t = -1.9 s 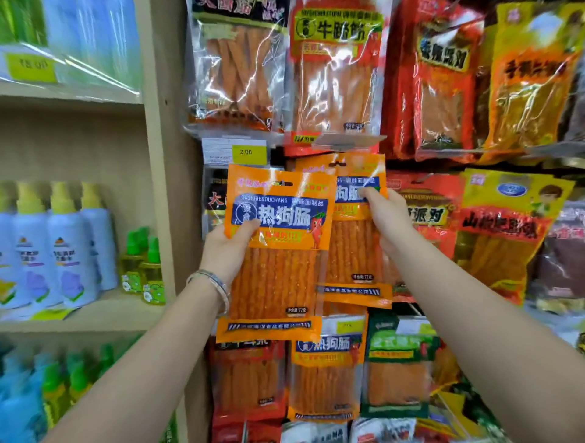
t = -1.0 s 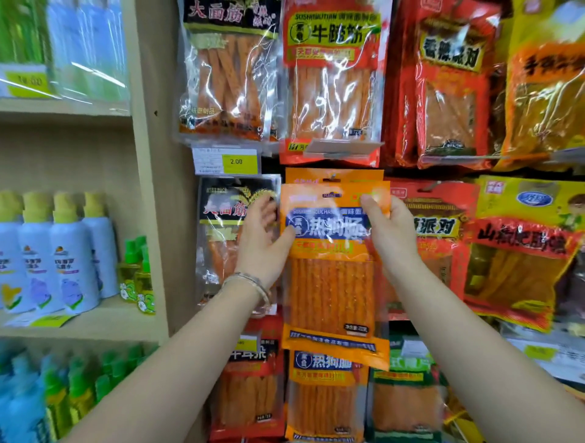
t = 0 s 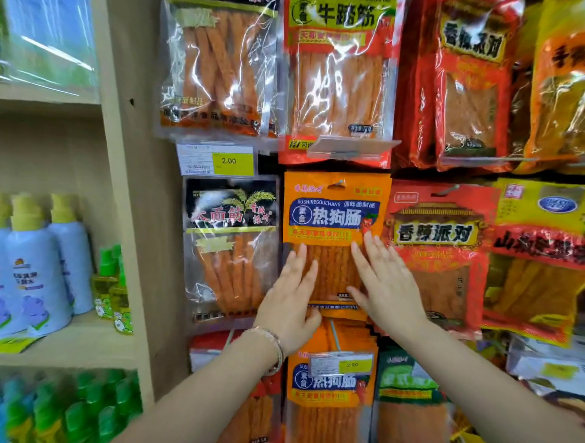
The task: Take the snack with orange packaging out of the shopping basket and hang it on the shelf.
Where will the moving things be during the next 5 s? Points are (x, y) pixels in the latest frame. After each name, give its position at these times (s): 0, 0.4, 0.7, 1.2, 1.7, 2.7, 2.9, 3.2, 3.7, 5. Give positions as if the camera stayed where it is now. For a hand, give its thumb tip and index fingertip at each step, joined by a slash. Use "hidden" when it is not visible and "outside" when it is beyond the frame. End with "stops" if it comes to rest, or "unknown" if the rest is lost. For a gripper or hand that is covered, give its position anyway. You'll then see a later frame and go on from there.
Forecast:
orange hot-dog snack packet: (333, 247) (319, 231) (318, 232) (289, 280) stops
left hand: (318, 303)/(316, 255) (320, 288)/(311, 242) (324, 283)/(313, 249) outside outside outside outside outside outside outside
right hand: (352, 291)/(359, 246) (346, 259)/(343, 222) (351, 255)/(342, 229) outside outside outside outside outside outside outside

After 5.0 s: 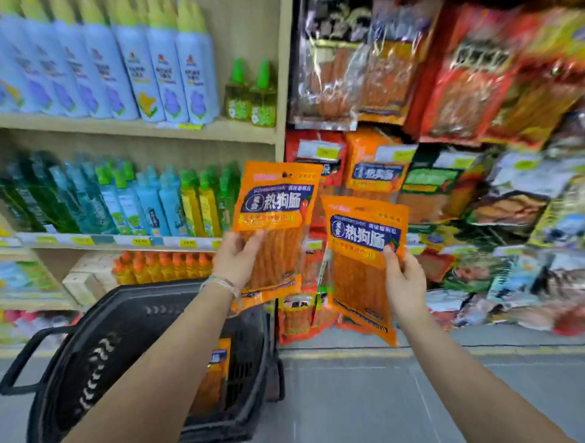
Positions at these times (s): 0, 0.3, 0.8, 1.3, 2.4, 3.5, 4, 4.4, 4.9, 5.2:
orange hot-dog snack packet: (363, 267) (431, 206) (420, 89) (412, 83) hidden hidden hidden hidden hidden hidden
orange hot-dog snack packet: (272, 233) (333, 168) (343, 102) (358, 92) (425, 70) (395, 65) (393, 60) (392, 77) stops
left hand: (261, 231)/(262, 235) (311, 155)/(314, 173) (321, 77)/(318, 102) (339, 66)/(333, 93) (407, 11)/outside (380, 112)/(368, 76) (381, 117)/(371, 85) (353, 213)/(359, 200) (226, 404)/(227, 401) (154, 407)/(159, 399)
right hand: (387, 245)/(385, 264) (468, 163)/(447, 186) (460, 41)/(442, 58) (445, 33)/(433, 50) (457, 17)/(452, 27) (401, 99)/(409, 63) (405, 99)/(405, 68) (392, 189)/(390, 185) (311, 386)/(309, 383) (228, 389)/(221, 382)

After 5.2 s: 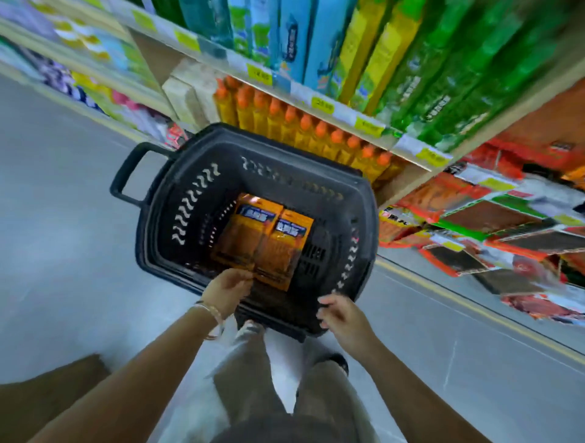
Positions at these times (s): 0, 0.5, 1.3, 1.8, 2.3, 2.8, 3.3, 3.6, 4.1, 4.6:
orange hot-dog snack packet: (282, 249) (282, 249) (278, 244) (285, 246) (286, 249) (320, 227) (574, 328) outside hidden hidden
orange hot-dog snack packet: (246, 232) (246, 232) (245, 230) (242, 242) (235, 235) (240, 208) (421, 218) outside outside hidden
left hand: (245, 286)/(251, 282) (234, 238)/(238, 236) (235, 233)/(236, 231) (238, 231)/(238, 234) (233, 230)/(233, 232) (231, 196)/(229, 203) (426, 211)/(371, 186) outside unknown
right hand: (321, 312)/(317, 304) (275, 252)/(272, 252) (289, 245)/(288, 243) (284, 240)/(287, 239) (290, 248)/(297, 251) (328, 231)/(327, 235) outside outside unknown

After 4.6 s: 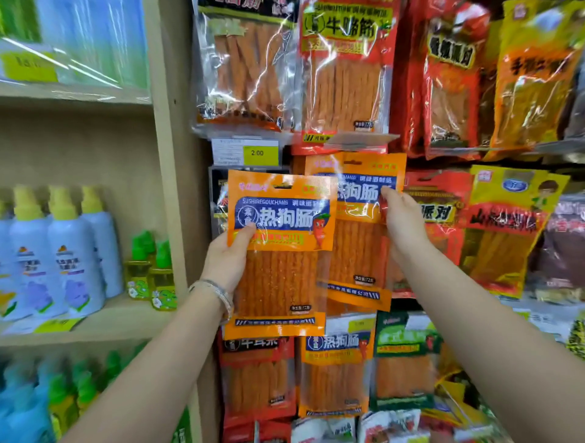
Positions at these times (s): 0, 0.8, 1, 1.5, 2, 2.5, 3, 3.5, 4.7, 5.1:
orange hot-dog snack packet: (358, 232) (349, 168) (349, 168) hidden hidden hidden hidden hidden hidden hidden
orange hot-dog snack packet: (278, 254) (353, 250) (364, 254) (371, 230) (356, 228) (342, 221) (330, 217) (332, 241) stops
left hand: (252, 221)/(261, 233) (315, 220)/(320, 226) (313, 217)/(311, 205) (341, 167)/(325, 130) (324, 237)/(312, 201) (324, 270)/(315, 230) (328, 274)/(318, 232) outside outside outside
right hand: (382, 188)/(375, 198) (367, 187)/(361, 192) (371, 186)/(370, 193) (372, 164)/(373, 173) (366, 197)/(386, 179) (349, 266)/(349, 231) (348, 266)/(347, 230) (342, 417)/(338, 397) outside outside

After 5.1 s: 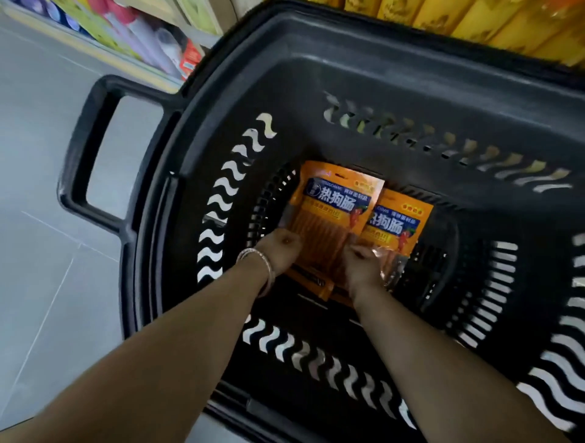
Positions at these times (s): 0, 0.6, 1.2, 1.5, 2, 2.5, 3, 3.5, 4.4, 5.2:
orange hot-dog snack packet: (388, 245) (388, 245) (382, 256) (452, 273) hidden hidden hidden hidden hidden hidden
orange hot-dog snack packet: (327, 228) (324, 237) (314, 225) (350, 239) hidden hidden hidden hidden hidden hidden
left hand: (298, 243)/(302, 249) (309, 230)/(311, 239) (304, 224)/(305, 227) (335, 217)/(326, 223) unknown
right hand: (345, 246)/(345, 246) (359, 255)/(357, 256) (389, 252)/(397, 260) (450, 276)/(452, 265) unknown

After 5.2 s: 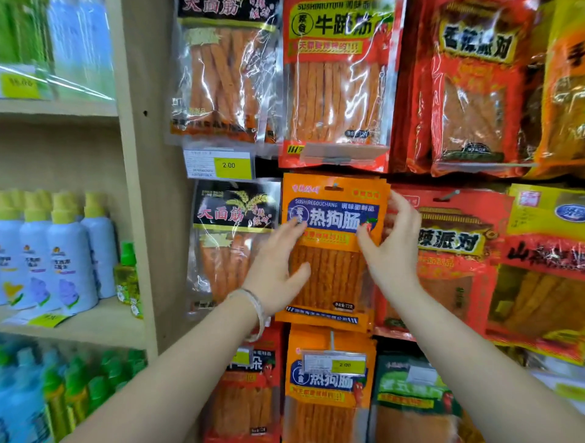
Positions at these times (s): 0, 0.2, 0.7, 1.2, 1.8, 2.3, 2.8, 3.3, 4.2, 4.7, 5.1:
orange hot-dog snack packet: (331, 251) (332, 251) (324, 241) (320, 255) hidden hidden hidden hidden hidden hidden hidden
left hand: (308, 260)/(306, 218) (308, 308)/(309, 264) (310, 300)/(310, 256) (264, 393)/(275, 369) outside outside outside outside outside outside outside
right hand: (360, 227)/(386, 194) (348, 283)/(363, 240) (336, 293)/(346, 251) (321, 366)/(325, 341) outside outside outside outside outside outside outside

